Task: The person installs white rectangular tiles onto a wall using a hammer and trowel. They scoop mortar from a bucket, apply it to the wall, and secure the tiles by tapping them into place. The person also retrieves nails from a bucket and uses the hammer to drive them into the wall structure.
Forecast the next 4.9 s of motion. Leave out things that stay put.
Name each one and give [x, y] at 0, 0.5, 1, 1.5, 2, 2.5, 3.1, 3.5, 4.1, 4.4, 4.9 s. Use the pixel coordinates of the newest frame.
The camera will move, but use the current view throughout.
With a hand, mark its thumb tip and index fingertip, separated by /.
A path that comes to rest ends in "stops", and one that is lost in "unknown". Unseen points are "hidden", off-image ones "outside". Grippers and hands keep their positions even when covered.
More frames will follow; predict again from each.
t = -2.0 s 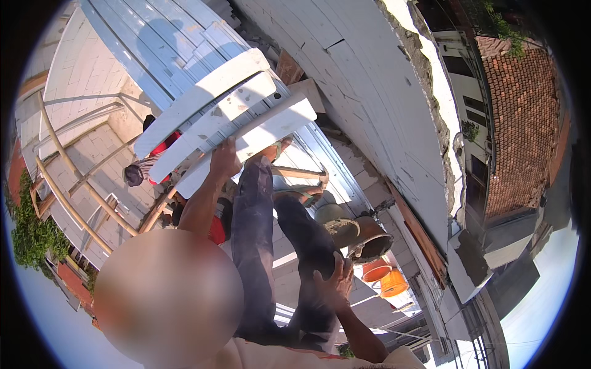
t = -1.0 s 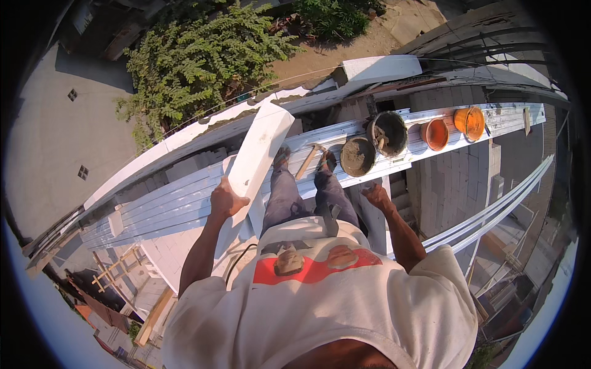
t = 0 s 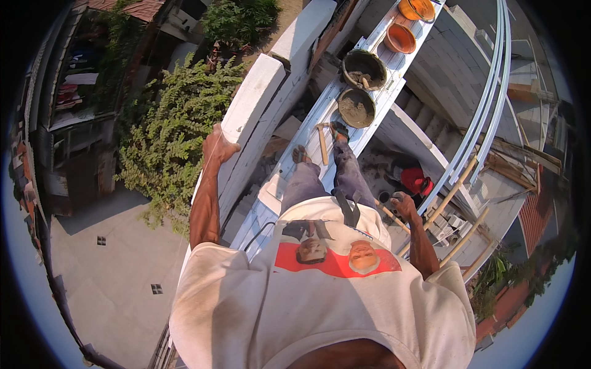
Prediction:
white rectangular block: [253, 100] [259, 100] [260, 98] [229, 112] [201, 108] [254, 105] [242, 135] [237, 133] [237, 136] [242, 133] [240, 128]
claw hammer with wooden handle: [322, 142] [322, 142] [322, 142] [321, 140] [323, 143] [311, 138] [301, 145] [266, 146] [260, 154] [279, 159] [344, 119]
left hand: [236, 146]/[221, 130] [241, 144]/[227, 129] [244, 142]/[228, 126] [232, 151]/[210, 134] [225, 159]/[195, 147] [241, 146]/[221, 129] [248, 126]/[235, 116] [246, 115]/[237, 107] [246, 113]/[238, 106] [247, 125]/[234, 111] [252, 133]/[231, 120]
right hand: [392, 200]/[393, 196] [393, 197]/[395, 192] [382, 189]/[384, 184] [324, 150]/[328, 150] [321, 146]/[327, 148] [309, 138]/[309, 141] [309, 155]/[305, 143] [280, 145]/[264, 145] [268, 150]/[253, 152] [293, 150]/[284, 146] [330, 120]/[332, 123]

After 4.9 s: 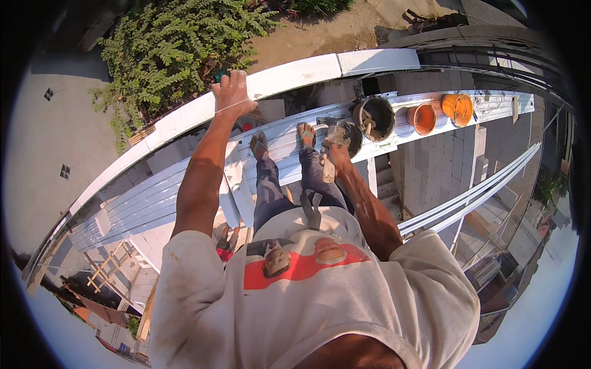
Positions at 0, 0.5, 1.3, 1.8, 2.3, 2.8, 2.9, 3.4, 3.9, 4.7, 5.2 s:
white rectangular block: [245, 89] [244, 96] [253, 93] [248, 87] [237, 90] [230, 92] [230, 93] [232, 91] [236, 95] [246, 96] [247, 96]
claw hammer with wooden handle: [332, 148] [344, 141] [330, 82] [299, 159] [140, 103] [156, 129] [144, 137] [163, 120] [161, 125] [307, 140] [312, 97]
left hand: [252, 102]/[243, 76] [253, 102]/[245, 80] [252, 101]/[247, 79] [261, 94]/[255, 73] [233, 95]/[222, 77] [223, 93]/[219, 81] [223, 93]/[219, 82] [226, 94]/[222, 81] [224, 95]/[221, 81] [225, 116]/[211, 92] [223, 118]/[210, 93]
right hand: [323, 142]/[322, 145] [340, 158]/[346, 159] [340, 106]/[347, 101] [332, 169]/[335, 159] [145, 98]/[132, 100] [154, 124]/[154, 121] [145, 128]/[145, 129] [162, 113]/[160, 113] [157, 113]/[160, 110] [309, 156]/[314, 153] [317, 112]/[323, 113]

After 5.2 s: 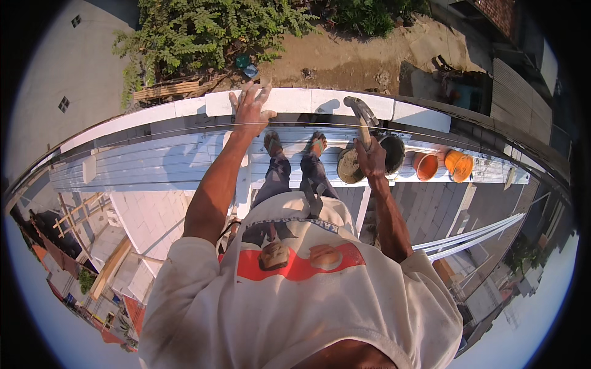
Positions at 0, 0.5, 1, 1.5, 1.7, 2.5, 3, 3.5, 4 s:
claw hammer with wooden handle: [364, 129] [379, 131] [373, 122] [301, 118] [276, 121] [211, 105] [220, 103] [226, 103] [226, 103]
left hand: [272, 113]/[269, 85] [272, 113]/[270, 85] [275, 112]/[271, 84] [300, 129]/[288, 114] [291, 126]/[278, 117] [221, 107]/[227, 93] [214, 111]/[213, 88] [279, 187]/[267, 164] [284, 167]/[284, 151]
right hand: [358, 140]/[362, 143] [368, 141]/[372, 143] [365, 137]/[370, 141] [291, 140]/[297, 143] [272, 150]/[276, 139] [344, 225]/[349, 224] [349, 207]/[351, 204] [342, 188]/[341, 189] [377, 155]/[377, 157]

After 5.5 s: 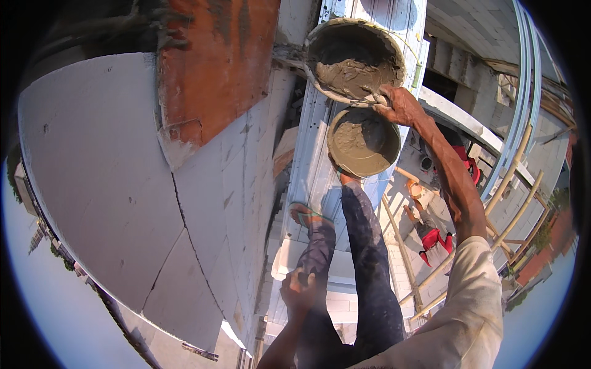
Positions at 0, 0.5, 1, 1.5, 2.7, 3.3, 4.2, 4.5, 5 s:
mortar trowel: [356, 81] [330, 70] [87, 68] [139, 170] [361, 79] [343, 80] hidden [53, 186] [184, 336]
right hand: [376, 106]/[380, 100] [337, 121]/[342, 117] [193, 151]/[179, 132] [250, 197]/[207, 174] [385, 99]/[390, 98] [363, 92]/[367, 89] unknown

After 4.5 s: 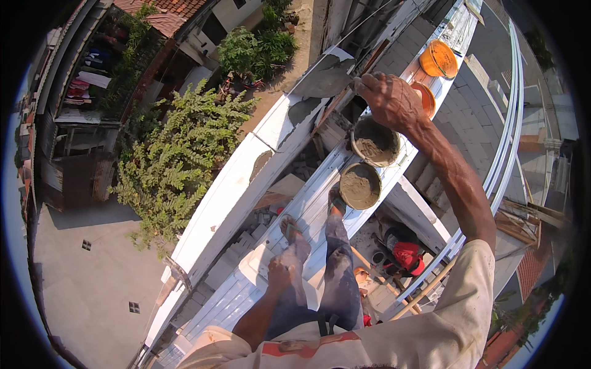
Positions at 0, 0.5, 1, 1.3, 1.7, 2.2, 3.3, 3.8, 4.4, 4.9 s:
mortar trowel: [328, 81] [262, 198] [368, 145] [363, 144] [369, 144] [304, 154] [252, 220] [371, 152] [365, 149] [365, 142]
right hand: [369, 96]/[361, 86] [305, 214]/[305, 202] [377, 150]/[376, 151] [362, 152]/[361, 153] [378, 159]/[379, 158] [345, 191]/[341, 176] [288, 232]/[278, 216] [374, 174]/[377, 173] [369, 160]/[370, 160] [372, 161]/[375, 163]

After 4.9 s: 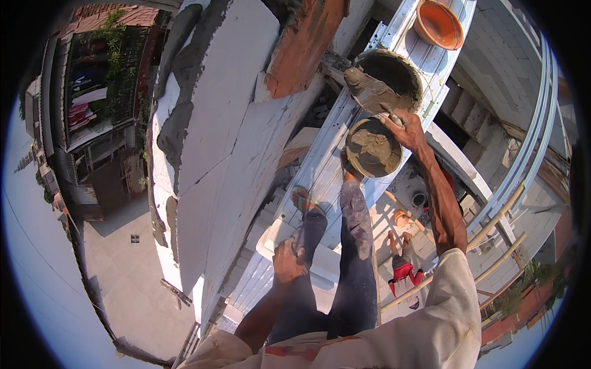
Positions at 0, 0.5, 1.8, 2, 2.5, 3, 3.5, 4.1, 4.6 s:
mortar trowel: [371, 94] [229, 207] [216, 251] [219, 252] [302, 205] [383, 101] [383, 101] hidden hidden
left hand: [301, 250]/[292, 239] [292, 264]/[282, 251] [289, 264]/[281, 253] [289, 264]/[281, 253] [298, 272]/[281, 253] [307, 274]/[287, 255] [320, 273]/[319, 265] [325, 253]/[315, 266] [323, 252]/[313, 253]
right hand: [385, 121]/[391, 122] [250, 248]/[249, 237] [253, 268]/[241, 261] [258, 267]/[242, 258] [320, 238]/[324, 221] [389, 129]/[393, 135] [391, 233]/[372, 206] [358, 235]/[334, 210] [354, 236]/[331, 217]

